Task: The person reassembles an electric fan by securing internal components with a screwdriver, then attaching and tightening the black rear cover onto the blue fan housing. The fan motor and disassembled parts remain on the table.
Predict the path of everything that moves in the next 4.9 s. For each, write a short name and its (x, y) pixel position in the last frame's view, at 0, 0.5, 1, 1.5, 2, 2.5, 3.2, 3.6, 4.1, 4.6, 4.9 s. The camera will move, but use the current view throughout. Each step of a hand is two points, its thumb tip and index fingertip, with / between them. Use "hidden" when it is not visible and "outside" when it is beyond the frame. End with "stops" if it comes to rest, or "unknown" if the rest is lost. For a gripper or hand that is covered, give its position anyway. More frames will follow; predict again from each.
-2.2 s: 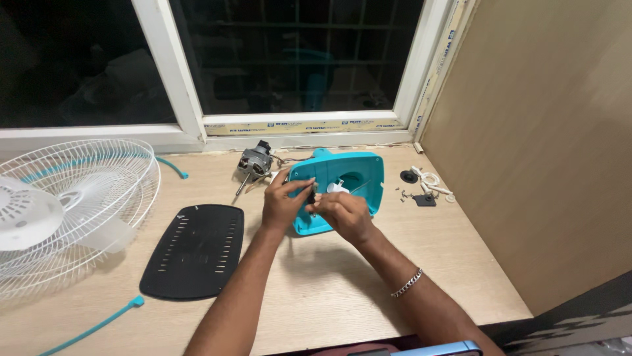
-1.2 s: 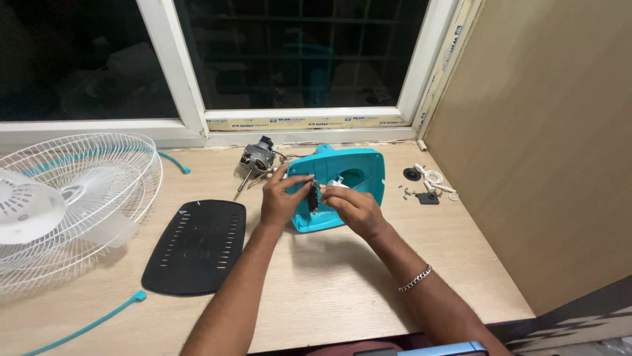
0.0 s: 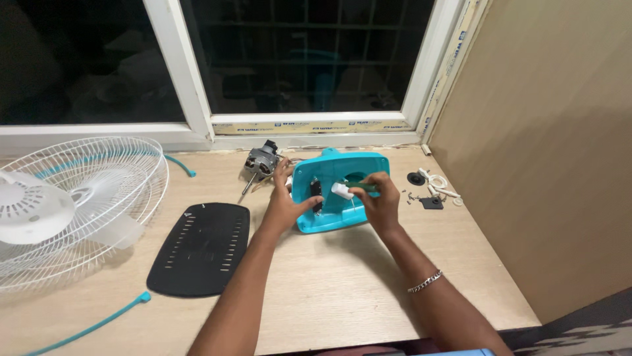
green screwdriver: (359, 186) (358, 198) (353, 204) (342, 214) (339, 216) (340, 218) (325, 219) stops
left hand: (321, 199)/(286, 157) (323, 214)/(310, 195) (319, 217)/(289, 182) (314, 216)/(307, 201) (320, 214)/(317, 205) (320, 216)/(318, 206) (319, 217)/(318, 207) (318, 218)/(316, 206) (316, 216)/(309, 210) stops
right hand: (350, 189)/(369, 181) (349, 201)/(363, 194) (347, 207)/(352, 197) (341, 217)/(339, 208) (335, 221)/(336, 212) (333, 223)/(336, 214) (328, 233)/(316, 227) (332, 236)/(321, 234) stops

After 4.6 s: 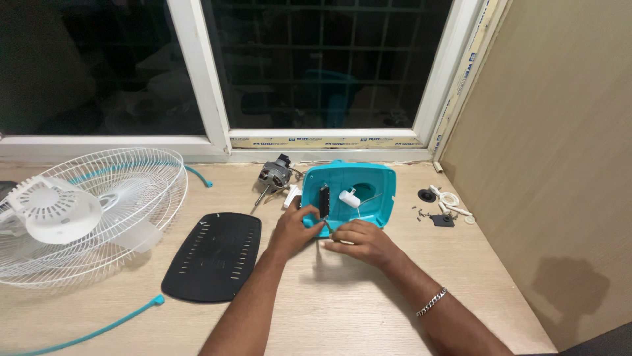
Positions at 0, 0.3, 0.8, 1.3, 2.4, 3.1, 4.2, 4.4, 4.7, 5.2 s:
turquoise fan base housing: (348, 199) (348, 198) (347, 201) (352, 203) (352, 191) (352, 191) (351, 191) (351, 191) (348, 189) (339, 187)
green screwdriver: (331, 230) (330, 230) (329, 232) (331, 235) (335, 221) (337, 222) (332, 221) (332, 222) (335, 223) (336, 217)
left hand: (324, 225)/(317, 218) (323, 226)/(316, 219) (322, 228)/(313, 221) (324, 229)/(316, 221) (331, 220)/(318, 211) (330, 220)/(318, 210) (329, 220)/(317, 209) (329, 219)/(317, 209) (328, 218)/(315, 209) (321, 214)/(310, 206)
right hand: (338, 246)/(325, 243) (338, 247)/(323, 243) (336, 249)/(320, 246) (333, 248)/(319, 245) (343, 233)/(333, 223) (337, 227)/(342, 220) (343, 233)/(330, 222) (342, 231)/(332, 226) (341, 229)/(342, 228) (336, 224)/(345, 219)

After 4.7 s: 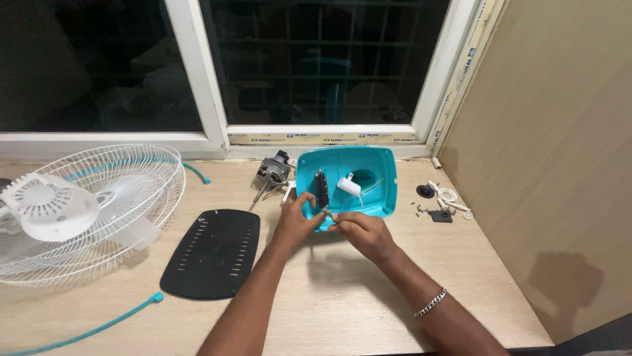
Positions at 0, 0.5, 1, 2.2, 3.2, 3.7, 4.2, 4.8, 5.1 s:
left hand: (326, 215)/(313, 206) (319, 211)/(308, 203) (309, 200)/(290, 182) (320, 215)/(303, 187) (316, 210)/(307, 187) (313, 212)/(303, 187) stops
right hand: (340, 226)/(340, 225) (335, 221)/(344, 216) (335, 225)/(337, 219) (336, 227)/(341, 226) (337, 226)/(344, 228) (336, 219)/(339, 228) (337, 224)/(341, 227) (332, 213)/(328, 219) (330, 216)/(326, 221)

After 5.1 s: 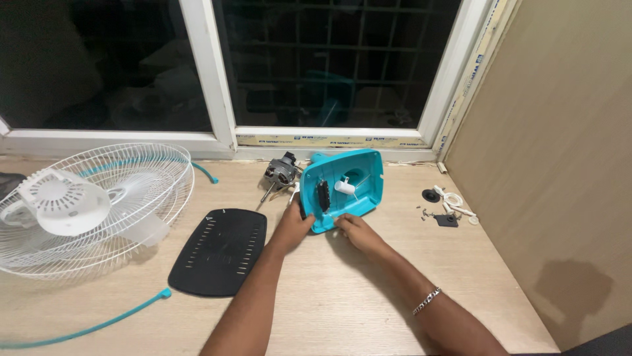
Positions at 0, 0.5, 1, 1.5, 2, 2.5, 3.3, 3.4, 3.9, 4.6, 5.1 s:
turquoise fan base housing: (341, 189) (346, 197) (348, 201) (342, 201) (349, 203) stops
green screwdriver: (337, 220) (353, 205) (348, 209) (351, 210) (345, 214) (350, 198) (357, 192) (358, 198) (348, 211) (345, 212) (348, 205)
left hand: (314, 214)/(308, 192) (322, 210)/(310, 192) (322, 203)/(314, 191) (317, 203)/(309, 192) (324, 203)/(315, 193) (321, 196)/(300, 172) (327, 199)/(323, 186) (327, 198)/(323, 186) (330, 199)/(330, 186) (330, 202)/(329, 193) (333, 197)/(332, 188)
right hand: (335, 218)/(331, 223) (343, 209)/(341, 202) (336, 218)/(341, 217) (338, 214)/(345, 215) (334, 219)/(345, 218) (351, 206)/(344, 188) (345, 196)/(345, 188) (343, 199)/(343, 192) (335, 207)/(340, 201) (334, 207)/(339, 201) (347, 213)/(347, 196)

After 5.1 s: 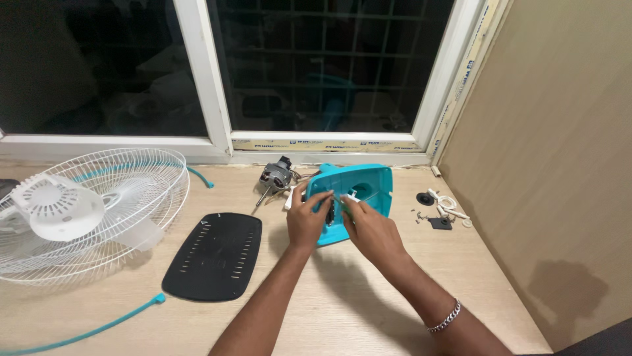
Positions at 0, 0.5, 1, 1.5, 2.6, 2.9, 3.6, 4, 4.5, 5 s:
green screwdriver: (346, 208) (346, 199) (342, 199) (343, 201) (338, 202) (337, 199) (354, 198) (403, 185) (396, 219) (399, 223)
left hand: (330, 200)/(329, 191) (327, 202)/(319, 179) (320, 203)/(313, 180) (320, 203)/(312, 180) (318, 204)/(311, 182) (313, 204)/(308, 182) (318, 197)/(309, 176) (298, 186)/(297, 170) (284, 180)/(280, 179) (243, 218)/(211, 199)
right hand: (344, 216)/(344, 199) (351, 212)/(351, 201) (342, 201)/(345, 208) (344, 207)/(350, 203) (340, 205)/(349, 212) (341, 198)/(337, 206) (355, 189)/(350, 202) (402, 189)/(402, 183) (392, 224)/(400, 211) (386, 207)/(394, 202)

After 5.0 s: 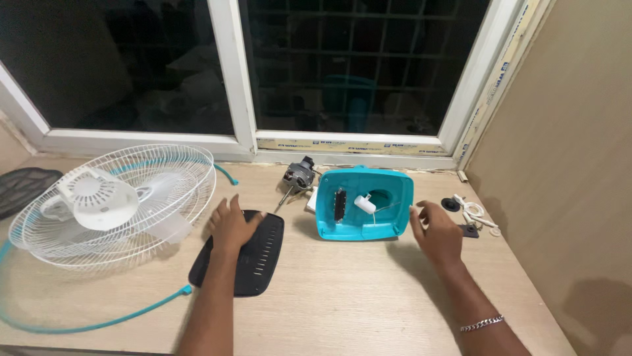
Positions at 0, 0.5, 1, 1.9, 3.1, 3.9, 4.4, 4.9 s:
black vented cover: (240, 253) (235, 264) (310, 297) (349, 281) stops
left hand: (265, 214)/(236, 194) (262, 255)/(245, 208) (331, 304)/(337, 243) (368, 251)/(371, 235) (370, 249)/(367, 244) (366, 254)/(368, 249) (401, 241)/(401, 234) (387, 242)/(384, 236)
right hand: (411, 210)/(419, 205) (372, 235)/(378, 235) (368, 240)/(368, 240) (385, 250)/(385, 248) (403, 210)/(399, 213) (402, 218)/(392, 224) (400, 221)/(388, 222) (432, 203)/(431, 216)

